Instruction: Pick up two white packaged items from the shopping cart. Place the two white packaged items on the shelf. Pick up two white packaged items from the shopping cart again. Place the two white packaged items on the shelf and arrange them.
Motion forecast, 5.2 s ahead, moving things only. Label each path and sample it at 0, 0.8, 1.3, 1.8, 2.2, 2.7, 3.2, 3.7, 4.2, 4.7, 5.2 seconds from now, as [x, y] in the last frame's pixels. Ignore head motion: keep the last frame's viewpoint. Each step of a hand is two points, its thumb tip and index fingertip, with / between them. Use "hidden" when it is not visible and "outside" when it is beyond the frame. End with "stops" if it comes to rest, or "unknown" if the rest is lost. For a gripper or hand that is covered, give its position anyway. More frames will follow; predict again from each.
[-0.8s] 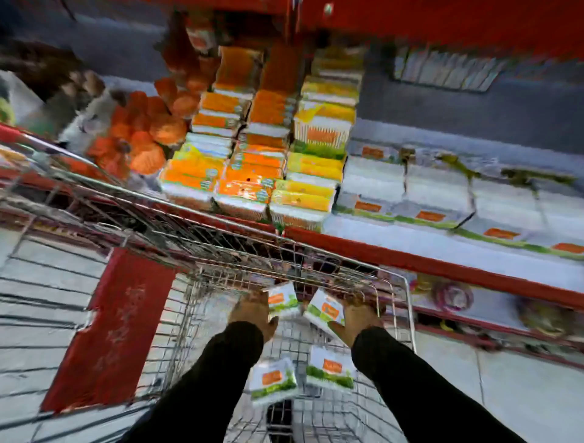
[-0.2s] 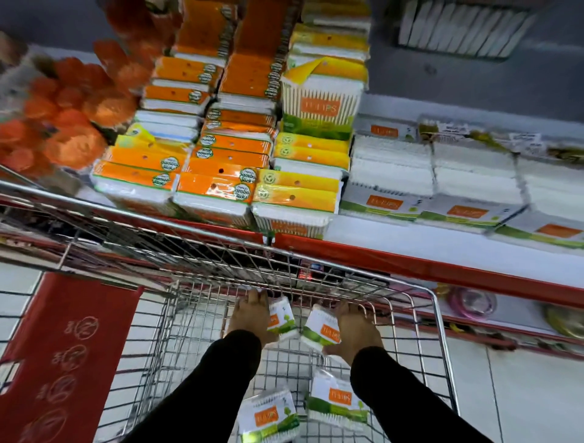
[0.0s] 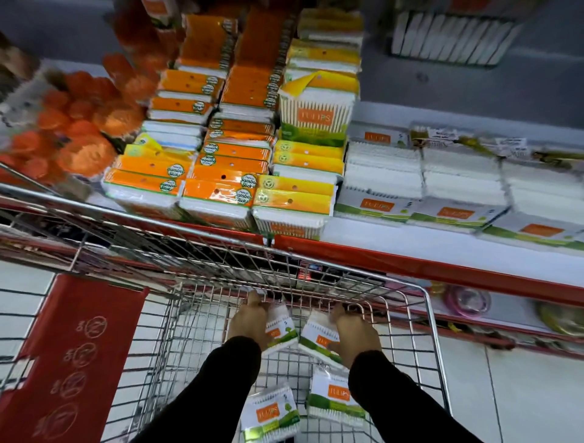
white cotton swab pack: [279, 329] [399, 267] [409, 226] [378, 221] stops
white cotton swab pack: [320, 336] [499, 276] [461, 234] [469, 234] stops
white cotton swab pack: [270, 414] [270, 414] [270, 414] [270, 414] [276, 417] [278, 426] [284, 377] [564, 326] outside outside outside
white cotton swab pack: [337, 396] [337, 396] [337, 396] [337, 396] [331, 395] [331, 407] [387, 370] outside outside outside outside
left hand: [276, 340]/[265, 313] [381, 276]/[387, 214] [371, 218]/[389, 198] [365, 317]/[380, 276] [270, 434]/[258, 375] [265, 423]/[261, 389] [267, 392]/[269, 339] [523, 320]/[525, 257] outside [560, 250]/[570, 215] [571, 244]/[532, 267]
right hand: [332, 342]/[338, 314] [552, 305]/[525, 244] [508, 247]/[482, 212] [421, 325]/[422, 290] [347, 419]/[350, 374] [344, 409]/[345, 377] [414, 410]/[406, 354] outside outside outside outside

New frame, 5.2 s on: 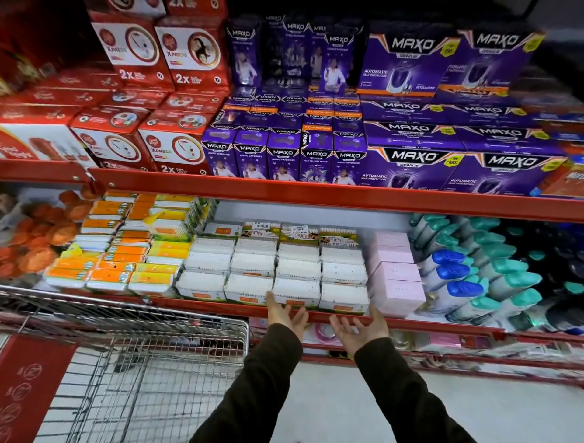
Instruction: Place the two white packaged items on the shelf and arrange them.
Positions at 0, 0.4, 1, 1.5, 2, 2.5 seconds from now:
left hand: [274, 290]/[284, 303] [276, 281]/[293, 299] [225, 278]/[237, 291] [211, 285]/[229, 300] [181, 273]/[196, 286] [231, 262]/[225, 243]
right hand: [366, 301]/[348, 313] [365, 285]/[346, 299] [323, 284]/[306, 299] [302, 281]/[289, 300] [274, 271]/[261, 295] [264, 267]/[269, 246]

